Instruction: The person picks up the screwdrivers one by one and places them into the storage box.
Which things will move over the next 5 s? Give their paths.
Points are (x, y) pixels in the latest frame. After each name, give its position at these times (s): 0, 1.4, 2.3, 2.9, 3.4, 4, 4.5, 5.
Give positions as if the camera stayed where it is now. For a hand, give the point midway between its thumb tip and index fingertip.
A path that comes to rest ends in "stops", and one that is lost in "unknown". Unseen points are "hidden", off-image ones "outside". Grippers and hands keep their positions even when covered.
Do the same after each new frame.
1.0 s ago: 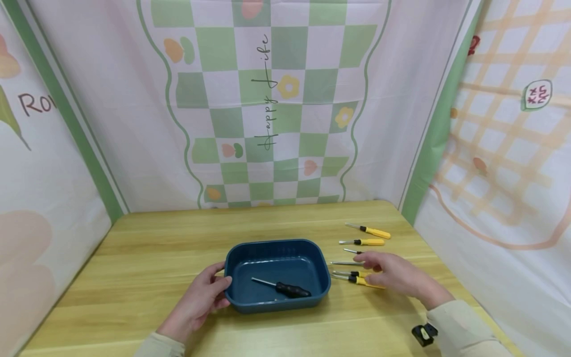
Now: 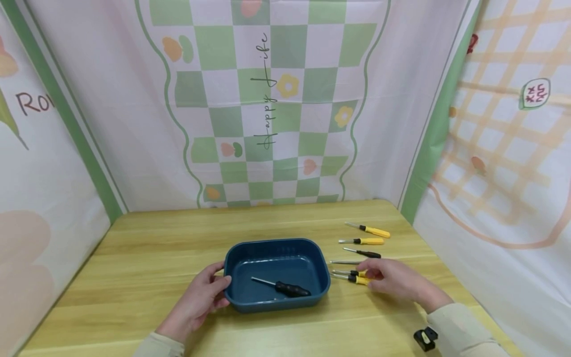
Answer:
yellow screwdriver with black collar: (360, 281) (359, 282) (358, 275) (353, 261) (342, 255) (330, 250) (317, 249) (303, 250)
right hand: (373, 279) (377, 289) (373, 279) (368, 265) (357, 258) (345, 253) (333, 251) (320, 250)

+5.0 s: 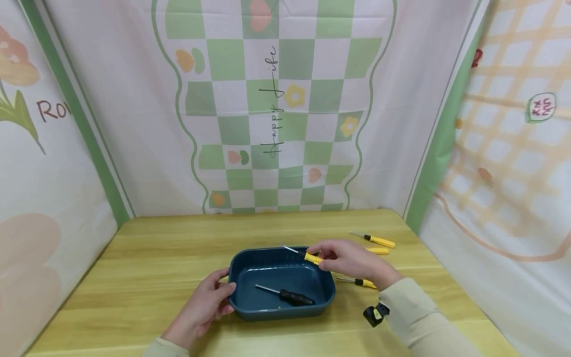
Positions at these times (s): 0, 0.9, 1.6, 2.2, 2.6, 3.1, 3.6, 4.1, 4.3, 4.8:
yellow screwdriver with black collar: (308, 257) (291, 261) (287, 268) (293, 290) stops
right hand: (325, 258) (308, 262) (304, 265) (304, 262) (306, 262) (310, 259) (318, 258) (325, 257) (328, 258) (337, 257)

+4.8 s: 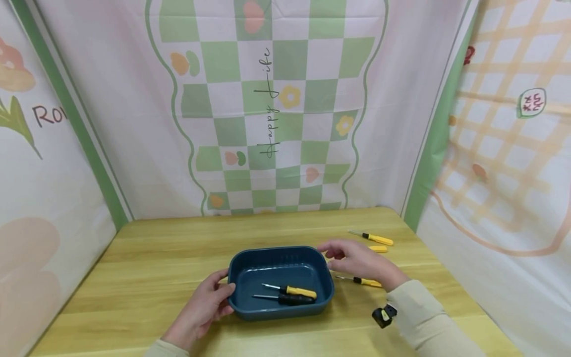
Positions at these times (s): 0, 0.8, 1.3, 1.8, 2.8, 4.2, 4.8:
right hand: (334, 257) (346, 257) (352, 258) (359, 260) (367, 275) (372, 281) (371, 279)

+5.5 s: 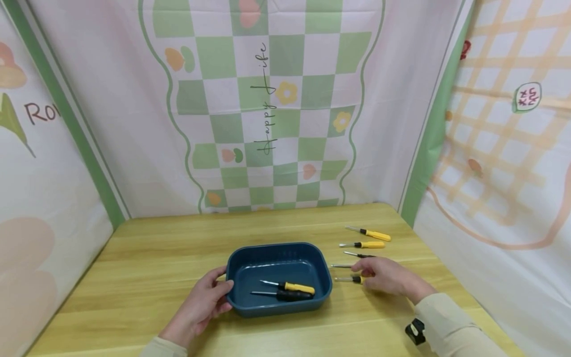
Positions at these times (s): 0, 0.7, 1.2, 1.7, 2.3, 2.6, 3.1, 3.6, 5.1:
yellow screwdriver with black collar: (362, 280) (365, 284) (365, 284) (362, 282) (360, 273) (358, 269) (354, 264) (347, 263) (319, 255)
right hand: (369, 279) (375, 284) (376, 285) (372, 284) (369, 276) (368, 271) (363, 267) (356, 265) (329, 254)

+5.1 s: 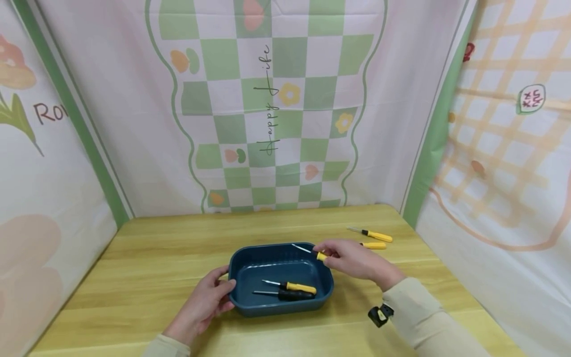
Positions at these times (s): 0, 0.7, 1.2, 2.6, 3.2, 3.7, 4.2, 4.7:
yellow screwdriver with black collar: (320, 256) (300, 258) (294, 265) (288, 273) stops
right hand: (330, 255) (310, 257) (305, 259) (300, 260) (300, 258) (307, 252) (319, 247) (336, 241)

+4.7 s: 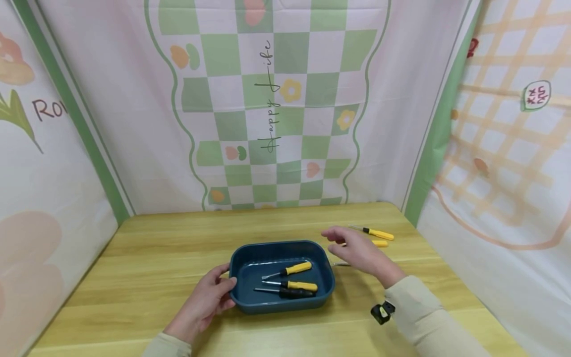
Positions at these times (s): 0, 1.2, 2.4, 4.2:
long screwdriver with pale yellow handle: (344, 265) (344, 265) (344, 265) (367, 263)
right hand: (337, 239) (373, 240) (378, 256) (382, 265)

